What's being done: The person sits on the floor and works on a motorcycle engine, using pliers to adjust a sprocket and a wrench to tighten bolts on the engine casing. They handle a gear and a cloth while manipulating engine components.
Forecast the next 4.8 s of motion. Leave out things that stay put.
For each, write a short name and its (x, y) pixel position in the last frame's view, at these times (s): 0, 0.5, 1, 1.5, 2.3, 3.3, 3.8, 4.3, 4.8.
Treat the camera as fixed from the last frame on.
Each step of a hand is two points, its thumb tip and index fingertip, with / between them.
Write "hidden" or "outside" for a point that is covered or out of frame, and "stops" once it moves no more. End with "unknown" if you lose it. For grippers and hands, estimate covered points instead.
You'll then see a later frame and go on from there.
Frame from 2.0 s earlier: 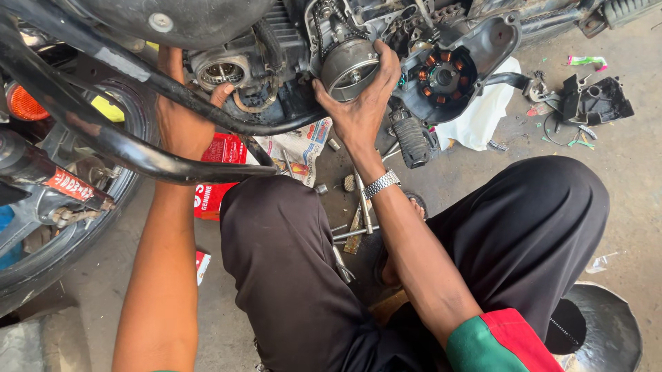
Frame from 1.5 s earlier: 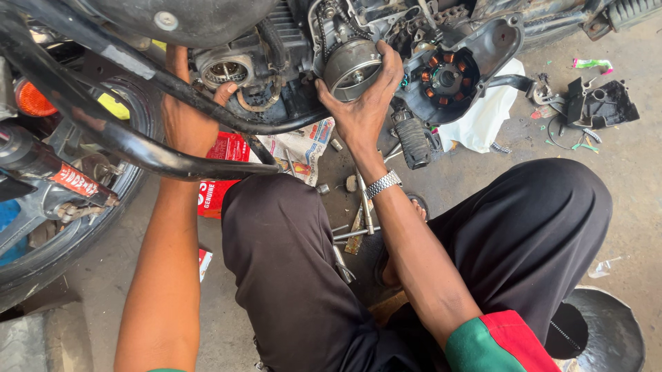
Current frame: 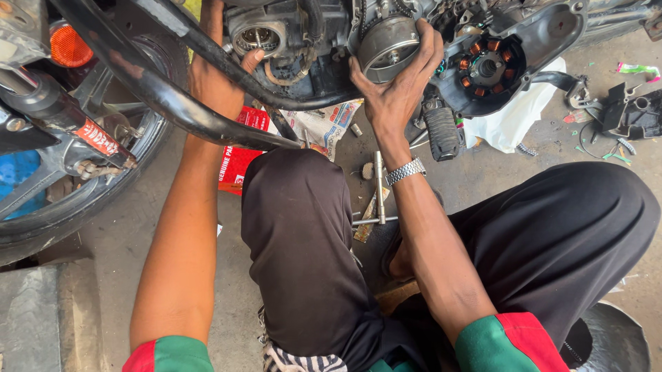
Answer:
left hand: (265, 56)/(216, 2) (263, 55)/(214, 3) (252, 49)/(211, 4) (247, 46)/(211, 4) (242, 52)/outside (260, 60)/outside (255, 62)/(237, 14) (253, 69)/(245, 37) (249, 69)/(240, 35)
right hand: (352, 63)/(423, 22) (352, 63)/(423, 22) (353, 62)/(424, 22) (353, 62)/(424, 23) (343, 69)/(377, 43) (277, 34)/(264, 35) (272, 28)/(270, 38) (270, 4)/(277, 33) (278, 15)/(278, 30)

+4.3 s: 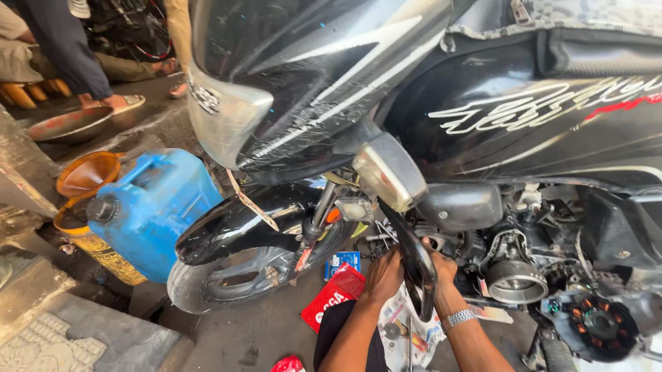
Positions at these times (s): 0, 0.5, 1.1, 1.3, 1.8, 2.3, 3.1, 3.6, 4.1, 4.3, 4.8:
small toothed metal sprocket: (392, 331) (392, 331) (392, 331) (392, 331) (392, 331) (392, 331) (392, 331) (392, 331) (405, 350) (426, 352) outside
left hand: (399, 264)/(403, 245) (398, 263)/(401, 243) (396, 264)/(400, 245) (396, 261)/(400, 246) (397, 263)/(398, 263) (374, 301)/(371, 298) (399, 345)/(394, 332) (406, 353)/(405, 319) (417, 362)/(419, 352) (441, 361)/(446, 357) outside
right hand: (425, 233)/(421, 249) (427, 241)/(423, 248) (424, 241)/(419, 251) (422, 248)/(416, 247) (448, 308)/(441, 317) outside outside outside outside outside outside

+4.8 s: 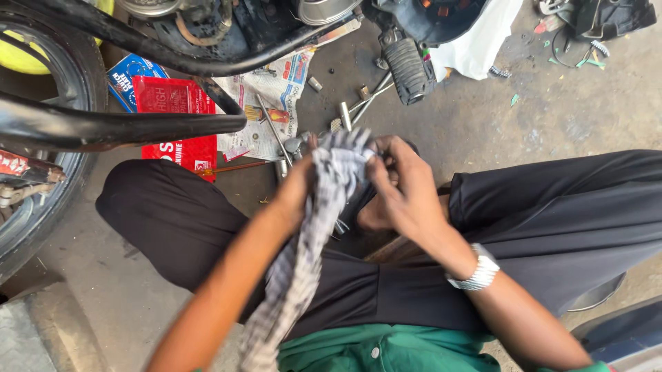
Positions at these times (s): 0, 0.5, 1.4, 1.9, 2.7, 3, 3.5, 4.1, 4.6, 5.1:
small toothed metal sprocket: (295, 153) (315, 188) (325, 50) (260, 141) (345, 164) (344, 160) (349, 152) (341, 159) (334, 154) (335, 180)
black and white striped cloth: (308, 238) (319, 270) (324, 257) (326, 262) (410, 145) (444, 171) (428, 179) (385, 194) (442, 324) (481, 321)
left hand: (313, 147)/(340, 153) (297, 169)/(318, 170) (342, 48)/(340, 53) (256, 112)/(266, 114) (313, 147)/(345, 126) (316, 153)/(338, 124) (296, 143)/(355, 112) (284, 151)/(352, 121) (340, 160)/(338, 126) (344, 176)/(337, 159)
right hand: (357, 177)/(361, 161) (325, 223)/(330, 211) (337, 206)/(337, 219) (329, 207)/(324, 220) (418, 122)/(420, 105) (466, 143)/(458, 133) (423, 158)/(434, 154) (386, 179)/(393, 166) (464, 371)/(432, 327) (546, 317)/(544, 291)

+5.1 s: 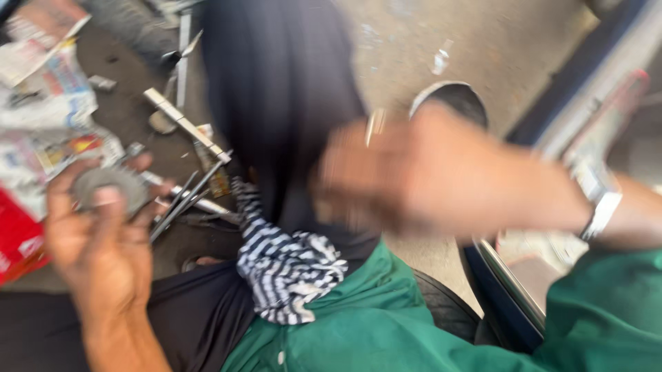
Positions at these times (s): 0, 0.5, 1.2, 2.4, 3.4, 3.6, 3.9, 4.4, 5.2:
small toothed metal sprocket: (110, 192) (82, 201) (67, 213) (3, 229) outside (59, 212) (60, 201) (56, 210) (60, 204)
black and white striped cloth: (288, 267) (340, 250) (223, 321) stops
steel long-nose pliers: hidden (184, 228) (184, 228) (158, 156) (184, 179) (166, 183) (168, 192) (164, 199) (167, 199)
left hand: (107, 186)/(97, 167) (66, 197)/(64, 163) (59, 194)/(60, 190) (25, 190)/outside outside (62, 215)/(2, 185) (39, 209)/(37, 177) (58, 223)/(27, 176) (66, 226)/(46, 176)
right hand: (347, 225)/(337, 201) (412, 267)/(387, 274) (209, 209)/(211, 198) (197, 169)/(187, 182) (181, 178)/(202, 208) (174, 176)/(186, 213) (168, 185)/(189, 223) (160, 196)/(184, 232) (165, 197)/(185, 231)

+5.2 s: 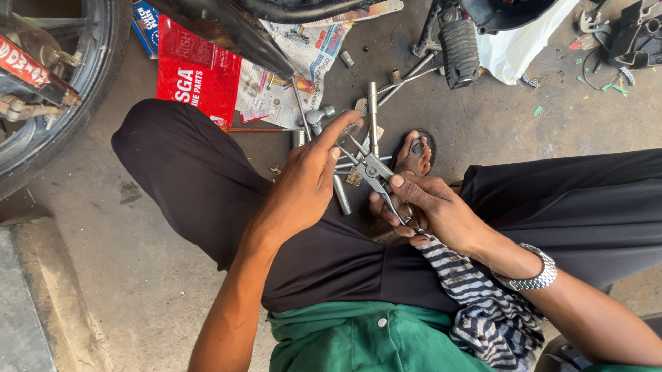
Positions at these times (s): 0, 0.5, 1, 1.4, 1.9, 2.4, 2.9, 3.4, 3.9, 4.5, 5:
small toothed metal sprocket: (346, 132) (347, 133) (348, 135) (350, 138) (347, 137) (347, 139) (356, 128) (345, 124) (309, 12) outside outside
steel long-nose pliers: (375, 175) (375, 176) (372, 180) (372, 180) (373, 179) (374, 180) (376, 167) (366, 166) (327, 61) outside outside
left hand: (338, 148)/(355, 111) (339, 151)/(357, 109) (335, 159)/(354, 117) (336, 159)/(356, 119) (337, 156)/(356, 115) (339, 155)/(355, 117) (343, 145)/(344, 125) (338, 135)/(338, 114) outside outside outside
right hand: (398, 176)/(377, 207) (396, 178)/(376, 208) (393, 183)/(373, 210) (394, 184)/(371, 209) (395, 185)/(371, 209) (395, 186)/(373, 209) (396, 176)/(381, 207) (377, 170)/(370, 200) (345, 72)/(342, 113) outside/(277, 25) outside/(271, 15)

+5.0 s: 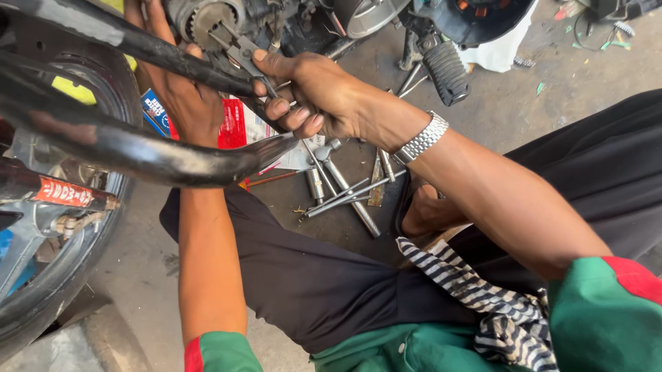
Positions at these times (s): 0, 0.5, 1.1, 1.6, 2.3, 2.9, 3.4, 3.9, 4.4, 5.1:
steel long-nose pliers: (246, 56) (248, 55) (244, 55) (244, 50) (233, 48) (243, 45) (238, 52) stops
left hand: (193, 49)/(154, 3) (193, 48)/outside (192, 49)/outside (210, 34)/outside (203, 33)/outside (202, 36)/(148, 1) (152, 80)/(179, 48) (168, 72)/(183, 35) (181, 83)/(189, 32) (179, 85)/(195, 42)
right hand: (258, 52)/(266, 96) (257, 48)/(267, 94) (255, 51)/(259, 96) (252, 47)/(251, 93) (232, 56)/(226, 75) (248, 56)/(240, 75) (239, 61)/(231, 78) stops

